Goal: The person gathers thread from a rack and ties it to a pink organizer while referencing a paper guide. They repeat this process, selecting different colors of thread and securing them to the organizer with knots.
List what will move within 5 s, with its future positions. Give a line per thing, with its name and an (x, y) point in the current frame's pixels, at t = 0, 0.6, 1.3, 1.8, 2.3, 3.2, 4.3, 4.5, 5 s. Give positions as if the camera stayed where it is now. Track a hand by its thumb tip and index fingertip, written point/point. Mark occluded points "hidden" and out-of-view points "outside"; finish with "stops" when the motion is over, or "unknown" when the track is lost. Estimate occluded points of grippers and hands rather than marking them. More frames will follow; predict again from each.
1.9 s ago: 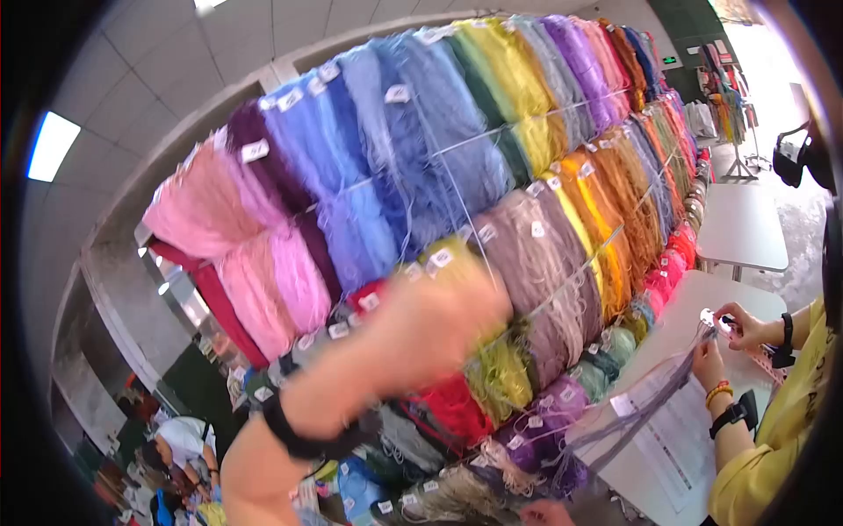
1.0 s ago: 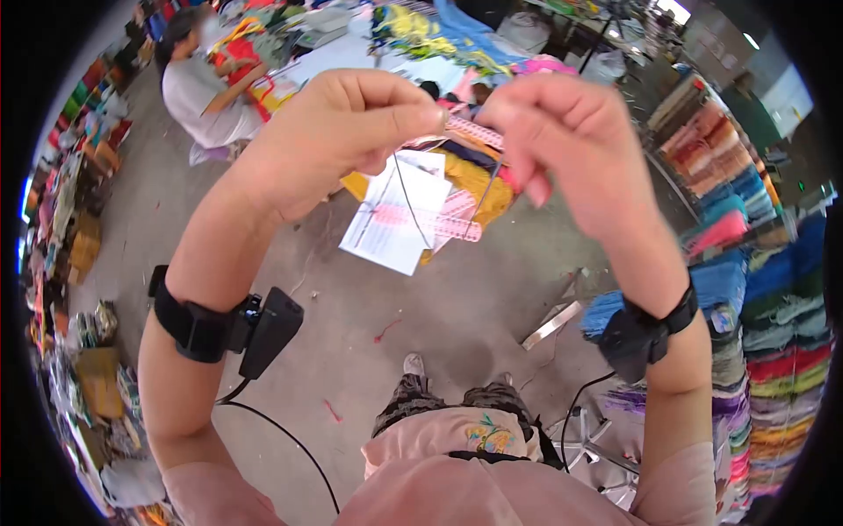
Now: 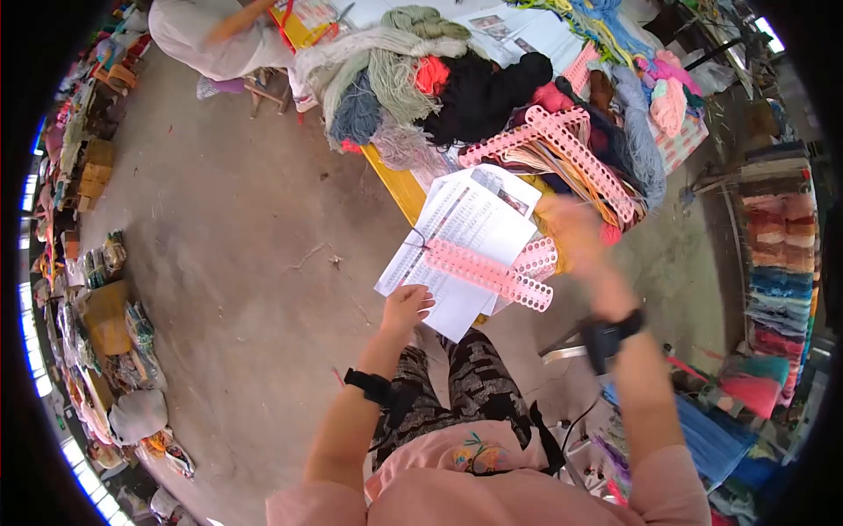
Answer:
pink perforated thread organizer: (489, 275) (443, 262) (442, 271) (440, 273) (489, 272) (497, 294) (318, 508) outside outside
printed paper guide sheets: (458, 250) (458, 250) (458, 250) (458, 250) (458, 250) (460, 252) outside outside outside
blue-gray thread strand: (490, 330) (497, 229) (485, 227) (483, 226) (493, 225) hidden hidden hidden hidden
left hand: (422, 289)/(426, 288) (427, 270)/(423, 263) (424, 259)/(431, 255) (420, 259)/(424, 262) (413, 270)/(416, 271) (449, 207)/(446, 193) outside outside outside
right hand: (561, 217)/(554, 204) (436, 255)/(435, 255) (427, 249)/(426, 247) (428, 247)/(425, 245) (438, 257)/(435, 247) (483, 279)/(484, 272) (326, 517)/outside outside outside

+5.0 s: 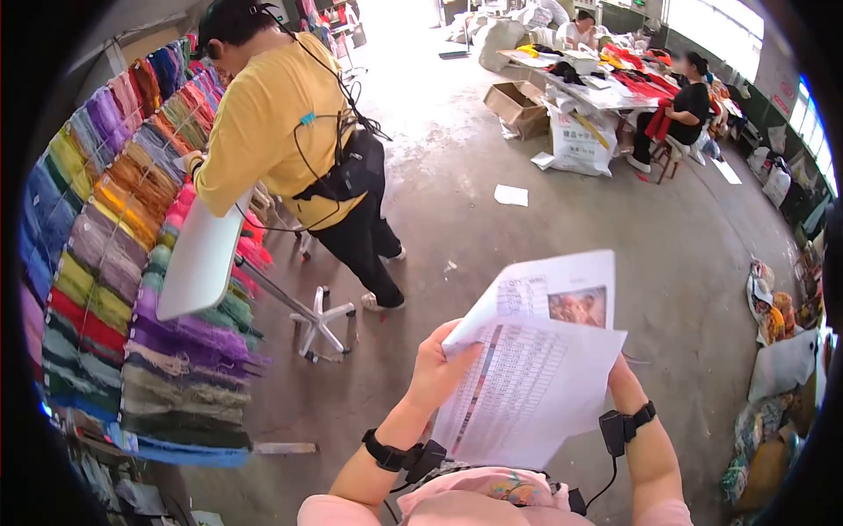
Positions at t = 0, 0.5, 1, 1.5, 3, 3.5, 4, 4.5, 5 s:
pink perforated thread organizer: (556, 415) (485, 204) (411, 114) (419, 96) (392, 34) (333, 44) (277, 42) (256, 54) (244, 71)
printed paper guide sheets: (529, 375) (440, 215) (351, 165) (364, 132) (375, 51) (323, 59) (276, 68) (252, 75) (247, 85)
left hand: (480, 351)/(476, 326) (374, 180)/(371, 174) (330, 159)/(329, 159) (338, 121)/(338, 122) (366, 40)/(366, 41) (324, 47)/(322, 48) (281, 56)/(278, 58) (254, 73)/(251, 77) (226, 46)/(226, 47)
right hand: (588, 334)/(574, 327) (460, 173)/(455, 173) (373, 115)/(368, 120) (420, 100)/(416, 98) (381, 34)/(380, 38) (330, 45)/(327, 47) (284, 37)/(271, 43) (260, 54)/(250, 57) (247, 72)/(241, 73)

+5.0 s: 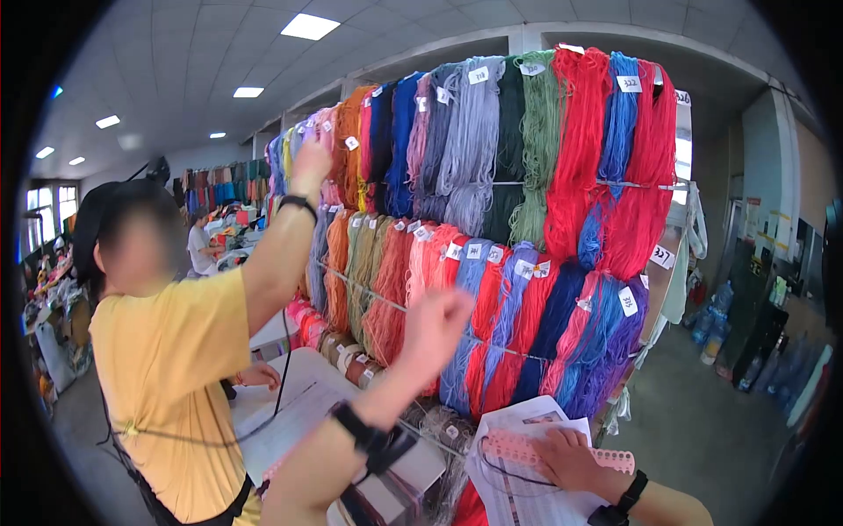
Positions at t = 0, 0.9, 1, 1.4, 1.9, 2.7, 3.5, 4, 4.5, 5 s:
pink perforated thread organizer: (547, 454) (556, 452) (558, 453) (563, 458) (585, 450) (578, 458) (547, 459) (515, 467) (548, 471) (500, 468)
printed paper guide sheets: (529, 473) (536, 491) (539, 494) (542, 494) stops
light gray-lavender thread strand: hidden hidden hidden hidden (546, 453) (675, 412) (507, 466) (499, 472) (493, 473) (488, 473)
left hand: (467, 304)/(463, 304) outside outside (564, 511)/(557, 507) (551, 454)/(550, 453) (538, 475)/(536, 475) (500, 458)/(501, 459) (501, 472)/(508, 469) (491, 472)/(500, 467) (491, 475)/(495, 472)
right hand: (540, 468)/(537, 445) (545, 466)/(547, 450) (546, 465)/(547, 450) (550, 468)/(548, 455) (562, 459)/(553, 457) (750, 356)/(752, 360) (525, 437)/(520, 432) (510, 457)/(509, 455) (508, 464)/(505, 461) (511, 467)/(503, 461)

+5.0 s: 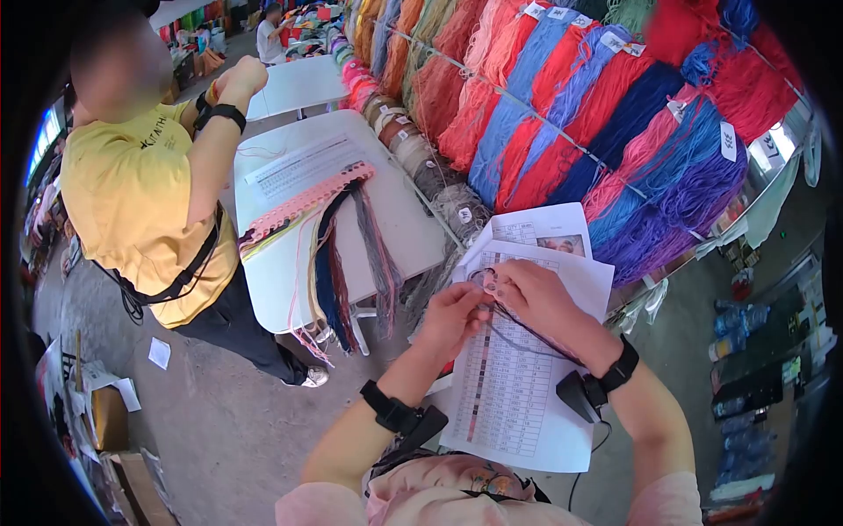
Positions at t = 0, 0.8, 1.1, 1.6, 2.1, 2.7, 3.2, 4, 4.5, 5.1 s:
pink perforated thread organizer: (493, 285) (574, 319) (570, 317) (583, 335) (583, 336) (585, 337) (589, 335) (628, 329) (632, 328) (636, 327)
light gray-lavender thread strand: (477, 287) (415, 325) (407, 359) (476, 340) hidden hidden hidden hidden hidden hidden
left hand: (479, 291)/(484, 290) (299, 379)/(294, 397) (331, 431)/(328, 427) (472, 310)/(454, 275) (490, 314)/(513, 295) (487, 321)/(513, 301) (492, 325)/(520, 305) outside unknown
right hand: (505, 290)/(500, 278) (515, 309)/(517, 271) (513, 315)/(518, 277) (543, 356)/(536, 322) (544, 357)/(538, 322) (545, 355)/(539, 324) (560, 355)/(548, 328) (561, 356)/(544, 331) unknown

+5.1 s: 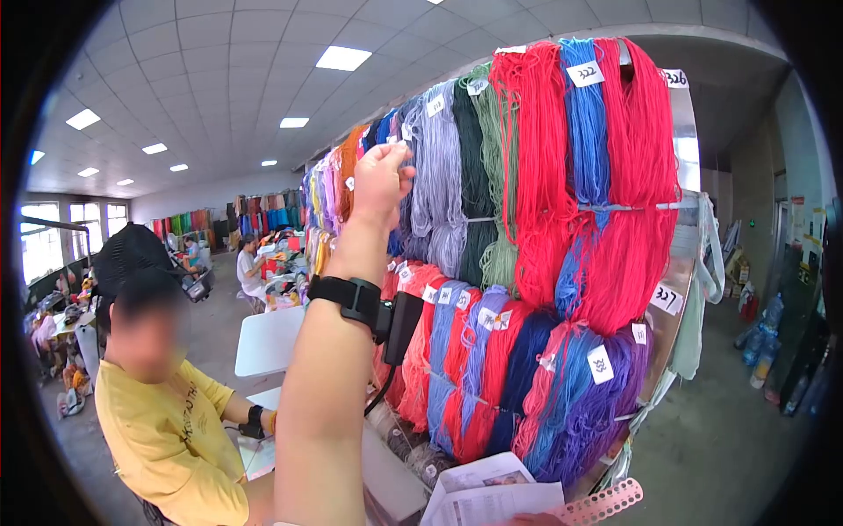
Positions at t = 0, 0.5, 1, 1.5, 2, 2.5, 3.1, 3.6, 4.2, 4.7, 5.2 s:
pink perforated thread organizer: (593, 506) (572, 519) outside outside outside outside outside outside outside outside outside
gray-blue thread strand: hidden hidden hidden outside outside outside outside outside outside (655, 481) outside
left hand: (406, 145)/(409, 152) outside outside outside outside outside outside outside outside outside outside
right hand: outside outside outside outside/(533, 517) outside/(536, 517) outside outside outside outside (771, 350)/(774, 354) outside

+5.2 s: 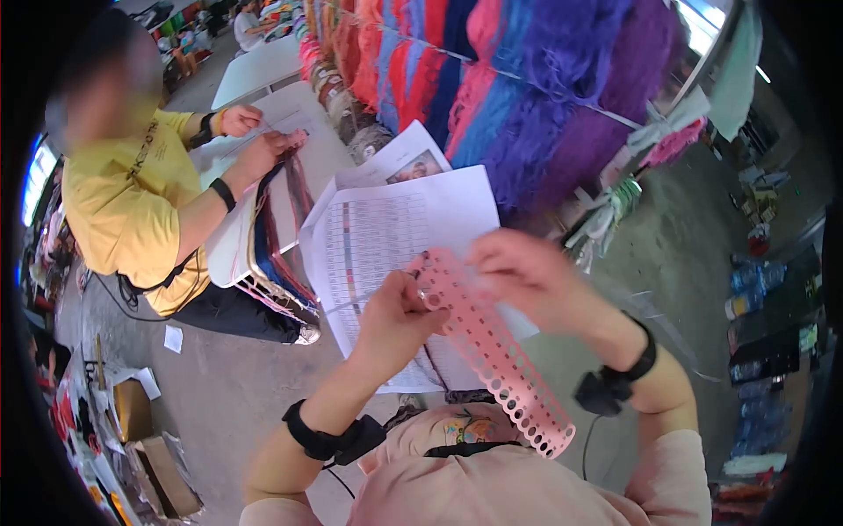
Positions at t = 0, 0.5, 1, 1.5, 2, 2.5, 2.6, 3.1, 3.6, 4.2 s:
pink perforated thread organizer: (490, 347) (459, 336) (451, 322) (436, 318) (427, 315) (431, 315) (423, 311) (420, 323) (321, 352) (131, 454)
printed paper guide sheets: (415, 263) (415, 263) (415, 263) (415, 263) (415, 263) (415, 263) (415, 263) (407, 285) (269, 334) outside
gray-blue thread strand: (468, 292) (396, 295) (370, 302) (362, 298) (353, 300) (333, 362) (349, 311) (350, 315) hidden hidden
left hand: (443, 312)/(417, 299) (421, 303)/(420, 293) (416, 298)/(426, 285) (415, 299)/(423, 290) (401, 321)/(418, 303) (229, 387)/(237, 403) (233, 405)/(239, 418) (309, 292)/(318, 276) (241, 379)/(245, 366) outside
right hand: (497, 279)/(489, 272) (435, 273)/(433, 268) (427, 280)/(425, 273) (422, 280)/(423, 275) (443, 283)/(437, 277) (426, 306)/(417, 278) (425, 304)/(414, 274) (429, 313)/(404, 274) (392, 350)/(338, 326) (141, 432)/(123, 406)

